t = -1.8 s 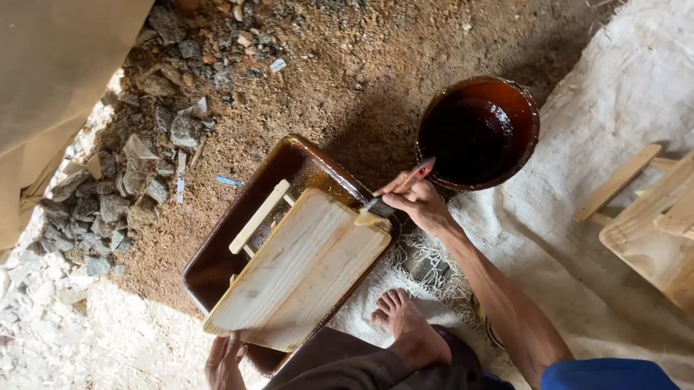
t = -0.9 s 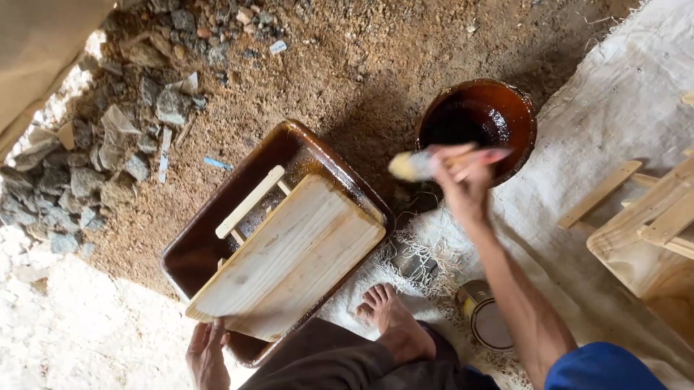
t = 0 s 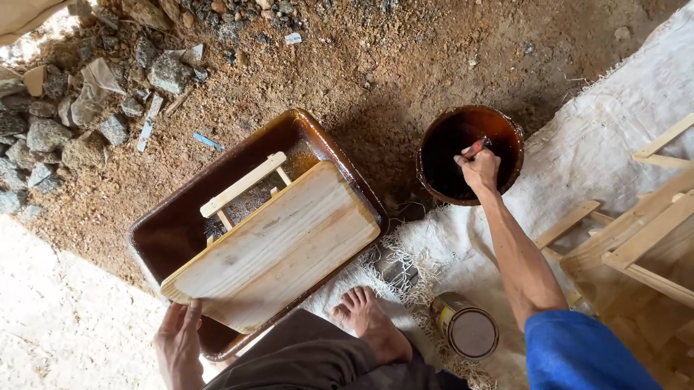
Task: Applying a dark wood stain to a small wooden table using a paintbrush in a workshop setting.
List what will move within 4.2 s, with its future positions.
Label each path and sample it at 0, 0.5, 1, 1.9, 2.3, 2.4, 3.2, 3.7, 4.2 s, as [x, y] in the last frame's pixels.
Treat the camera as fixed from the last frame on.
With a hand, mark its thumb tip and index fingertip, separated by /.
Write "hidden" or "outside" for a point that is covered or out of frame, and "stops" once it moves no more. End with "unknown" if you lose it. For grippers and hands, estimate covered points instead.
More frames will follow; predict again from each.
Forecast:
small wooden folding table: [271, 247] [271, 252] [260, 258] [249, 269] [246, 268] [245, 269] [216, 284] [209, 287] [210, 286]
red-handled paintbrush: [474, 151] [443, 128] [250, 157] [169, 219] [177, 211] [178, 207] [132, 220] [153, 215] [161, 236]
left hand: [197, 299]/[197, 295] [191, 302]/[198, 298] [185, 303]/[187, 293] [184, 306]/[184, 295] [186, 306]/[184, 293] [185, 307]/[184, 294] [182, 307]/[181, 296] stops
right hand: [457, 156]/[461, 154] [434, 129]/[438, 123] [249, 167]/[245, 159] [170, 231]/[161, 222] [176, 224]/[173, 214] [172, 219]/[168, 207] [148, 228]/[147, 220] [168, 221]/[164, 212] [163, 242]/[162, 240]

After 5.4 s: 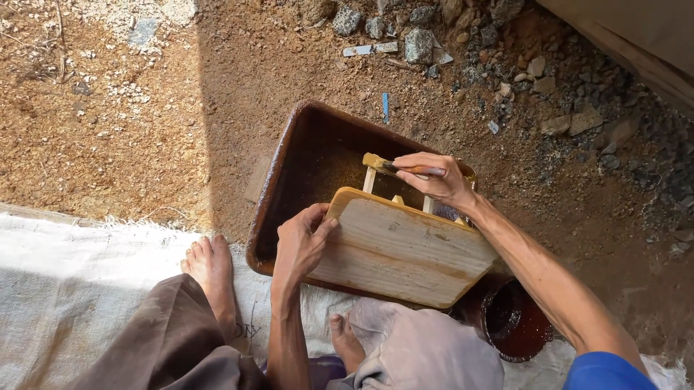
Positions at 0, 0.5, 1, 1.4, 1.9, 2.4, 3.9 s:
red-handled paintbrush: [408, 169] [420, 175] [438, 183] [446, 188] [453, 189] [441, 187] [468, 193]
right hand: [401, 173]/[395, 168] [414, 179]/[411, 169] [434, 191]/[431, 187] [442, 195]/[435, 191] [447, 197]/[440, 193] [435, 196]/[426, 190] [466, 202]/[457, 195]

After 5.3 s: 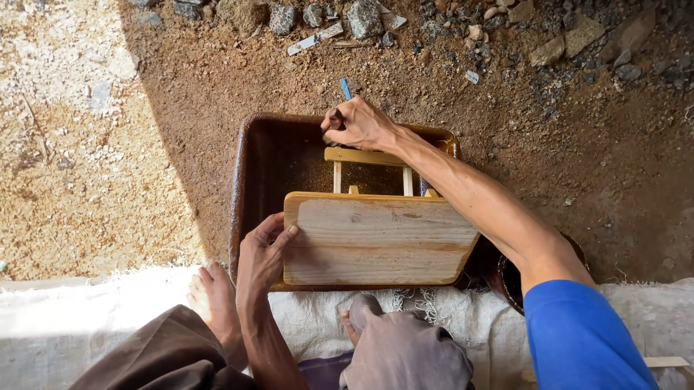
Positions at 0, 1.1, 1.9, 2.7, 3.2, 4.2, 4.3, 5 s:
small wooden folding table: [376, 233] [386, 235] [385, 238] [394, 237] [396, 221] [388, 199] [388, 197] [398, 200]
red-handled paintbrush: [334, 122] [466, 165] [326, 139] [460, 151] [597, 213] [578, 302] [565, 290] [548, 273]
left hand: [297, 227]/[296, 217] [299, 221]/[296, 217] [306, 228]/[304, 218] [307, 227]/[306, 216] [314, 205]/[295, 181] [320, 179]/[314, 160] [326, 171]/[318, 156] [325, 211]/[311, 194]
right hand: [328, 135]/[327, 131] [460, 161]/[459, 159] [318, 146]/[319, 148] [453, 152]/[456, 145] [596, 209]/[602, 206] [570, 289]/[578, 289] [556, 280]/[565, 280] [532, 266]/[538, 262]

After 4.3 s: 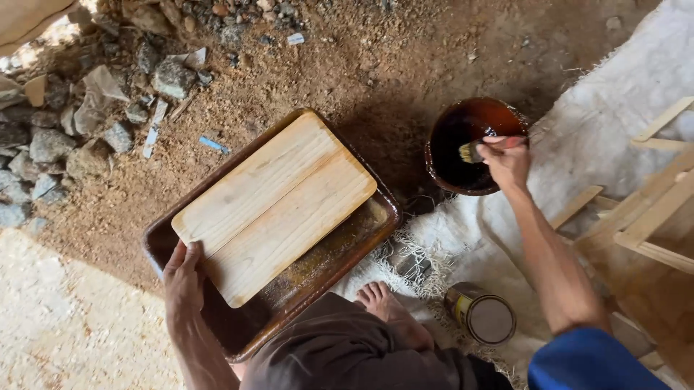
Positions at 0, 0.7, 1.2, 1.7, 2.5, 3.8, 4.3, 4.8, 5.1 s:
small wooden folding table: [274, 208] [274, 208] [269, 212] [248, 229] [241, 237] [245, 227] [242, 223] [257, 209] [273, 204]
red-handled paintbrush: [491, 147] [477, 140] [440, 138] [251, 194] [205, 238] [316, 164] [326, 152] [297, 164] [207, 235]
left hand: [194, 240]/[188, 231] [207, 274]/[199, 266] [220, 296]/[206, 287] [216, 305]/[222, 295] [214, 303]/[223, 292] [219, 300]/[228, 293] [226, 306]/[226, 300] [234, 294]/[234, 292] [233, 292]/[234, 286]
right hand: [477, 146]/[486, 138] [461, 146]/[463, 138] [440, 122]/[439, 125] [238, 206]/[242, 192] [197, 246]/[199, 246] [306, 171]/[308, 166] [321, 156]/[324, 152] [303, 166]/[298, 158] [202, 238]/[203, 238]

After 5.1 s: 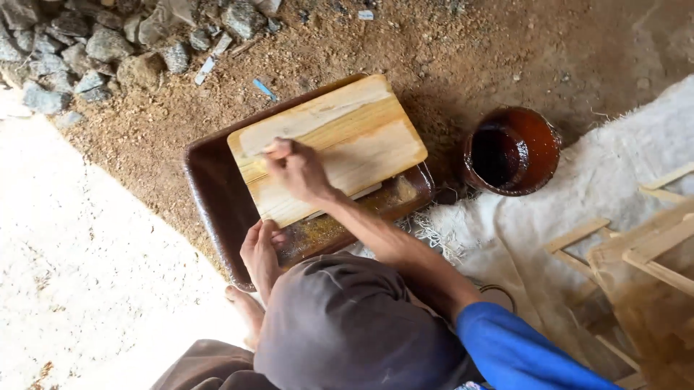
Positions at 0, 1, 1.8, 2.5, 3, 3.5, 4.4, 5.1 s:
red-handled paintbrush: [271, 154] [348, 131] [506, 149] [524, 153] [524, 160] [460, 140] [363, 138] [385, 84]
left hand: [270, 222]/[270, 219] [268, 226]/[265, 220] [269, 226]/[255, 213] [268, 229]/[254, 212] [259, 229]/[251, 216] [263, 223]/[257, 214] stops
right hand: [266, 155]/[266, 156] [329, 131]/[329, 126] [489, 153]/[493, 144] [520, 148]/[520, 143] [514, 152]/[518, 149] [460, 131]/[462, 125] [347, 137]/[354, 125] [372, 93]/[375, 87]

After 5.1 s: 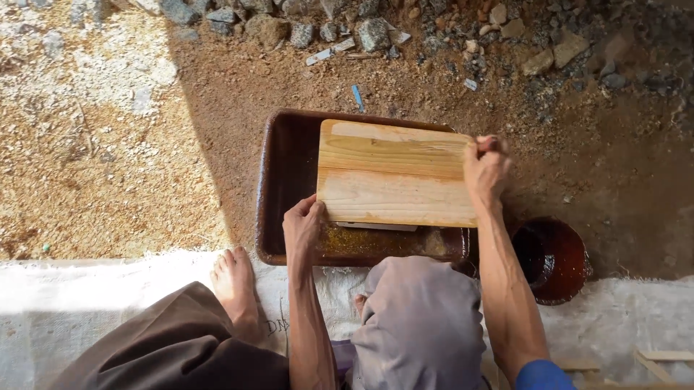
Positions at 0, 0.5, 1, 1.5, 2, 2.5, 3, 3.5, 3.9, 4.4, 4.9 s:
red-handled paintbrush: [485, 146] [431, 164] [385, 163] [497, 170] [472, 177] [447, 184] [519, 173] [410, 175] [413, 166] [343, 141] [346, 132]
left hand: [326, 204]/[326, 196] [245, 116]/[255, 112] [182, 75]/[194, 82] [150, 219]/[127, 216] [171, 152]/[178, 156] [328, 212]/[324, 211] [336, 219]/[332, 216] [332, 220]/[329, 216] [335, 216]/[331, 207] [327, 212]/[324, 205] [329, 212]/[326, 205]
right hand: [469, 147]/[475, 144] [428, 161]/[427, 164] [374, 163]/[374, 156] [504, 168]/[490, 158] [423, 170]/[420, 171] [442, 179]/[442, 177] [506, 170]/[510, 167] [395, 176]/[396, 171] [406, 163]/[405, 161] [332, 147]/[330, 143] [337, 137]/[334, 135]

